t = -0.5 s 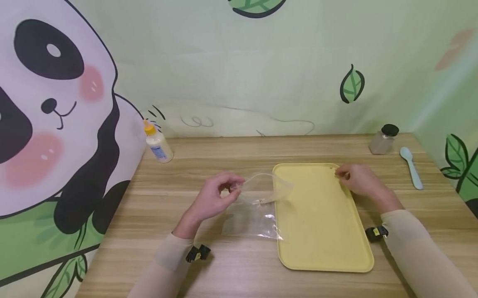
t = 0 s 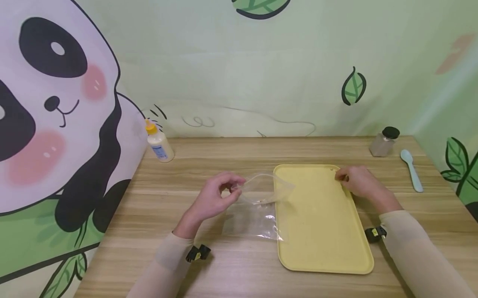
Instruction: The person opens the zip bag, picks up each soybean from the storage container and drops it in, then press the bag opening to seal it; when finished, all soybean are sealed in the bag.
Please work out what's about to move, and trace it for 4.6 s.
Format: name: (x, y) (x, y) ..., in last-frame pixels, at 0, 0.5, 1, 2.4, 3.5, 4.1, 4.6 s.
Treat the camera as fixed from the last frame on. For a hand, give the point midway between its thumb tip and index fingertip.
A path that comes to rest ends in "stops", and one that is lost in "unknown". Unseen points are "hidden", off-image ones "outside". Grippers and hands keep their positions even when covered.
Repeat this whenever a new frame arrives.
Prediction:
soybean: (337, 177) (336, 178) (335, 178) (300, 166) (273, 180) (269, 185) hidden
right hand: (328, 178) (328, 177) (326, 175) (294, 167) (268, 180) (264, 185) (269, 181)

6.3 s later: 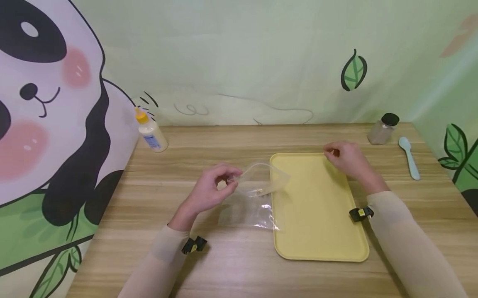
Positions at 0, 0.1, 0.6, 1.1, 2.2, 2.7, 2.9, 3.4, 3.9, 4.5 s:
soybean: hidden hidden hidden hidden (327, 158) (327, 158) (327, 157) (329, 155) (328, 150) (315, 143)
right hand: (316, 152) (317, 152) (318, 154) (318, 156) (318, 158) (318, 157) (317, 156) (319, 154) (318, 150) (307, 143)

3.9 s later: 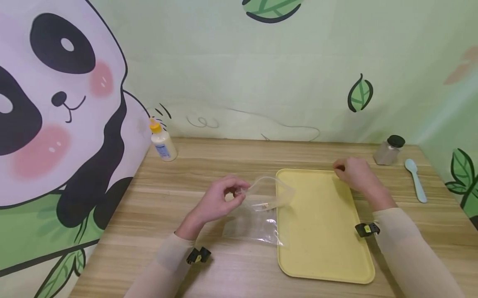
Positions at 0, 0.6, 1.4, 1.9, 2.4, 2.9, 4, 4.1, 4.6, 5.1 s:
soybean: (335, 168) (322, 160) (300, 162) (284, 171) (272, 181) (268, 184) hidden hidden hidden hidden
right hand: (325, 167) (313, 160) (294, 163) (280, 171) (268, 180) (264, 183) (291, 166) (296, 164) (309, 162) (320, 167)

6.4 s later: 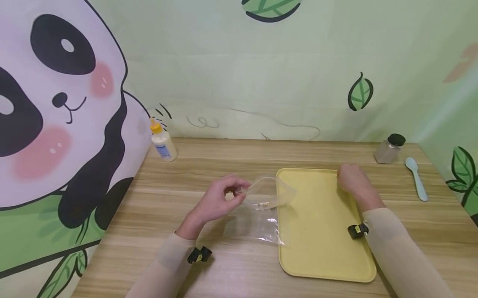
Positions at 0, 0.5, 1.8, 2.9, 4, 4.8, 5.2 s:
soybean: hidden hidden (336, 173) (317, 159) (280, 174) (275, 178) hidden
right hand: (332, 178) (333, 178) (327, 172) (309, 159) (276, 174) (271, 177) (277, 174)

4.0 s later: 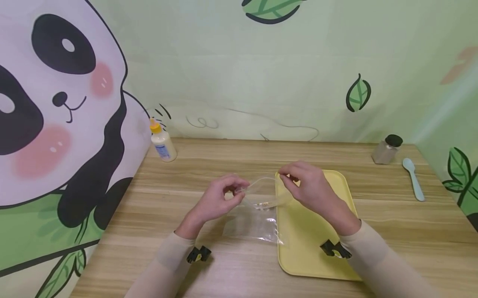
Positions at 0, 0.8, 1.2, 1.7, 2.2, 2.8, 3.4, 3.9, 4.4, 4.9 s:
clear plastic zip bag: (257, 210) (256, 210) (256, 210) (255, 208) (256, 211) (261, 212) (266, 208) (265, 203) stops
left hand: (243, 188) (243, 188) (242, 187) (240, 185) (239, 183) (234, 177) (231, 173) (228, 164) (236, 158) (268, 156)
right hand: (275, 174) (270, 177) (276, 174) (280, 180) (283, 185) (289, 177) (294, 169) (296, 166) (295, 165) (292, 165)

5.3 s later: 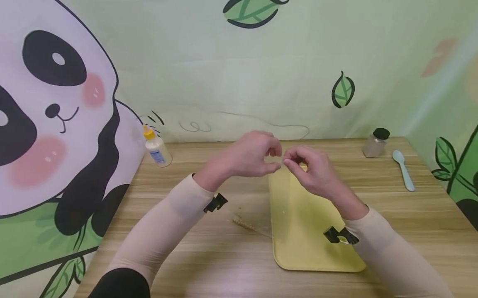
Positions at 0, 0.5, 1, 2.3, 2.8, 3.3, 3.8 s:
clear plastic zip bag: (253, 199) (252, 197) (253, 197) (253, 190) (234, 215) (219, 258) (232, 241)
left hand: (272, 161) (267, 161) (256, 164) (208, 167) (186, 193) (168, 229) (190, 195)
right hand: (279, 161) (280, 163) (284, 162) (289, 163) (280, 187) (269, 223) (259, 192)

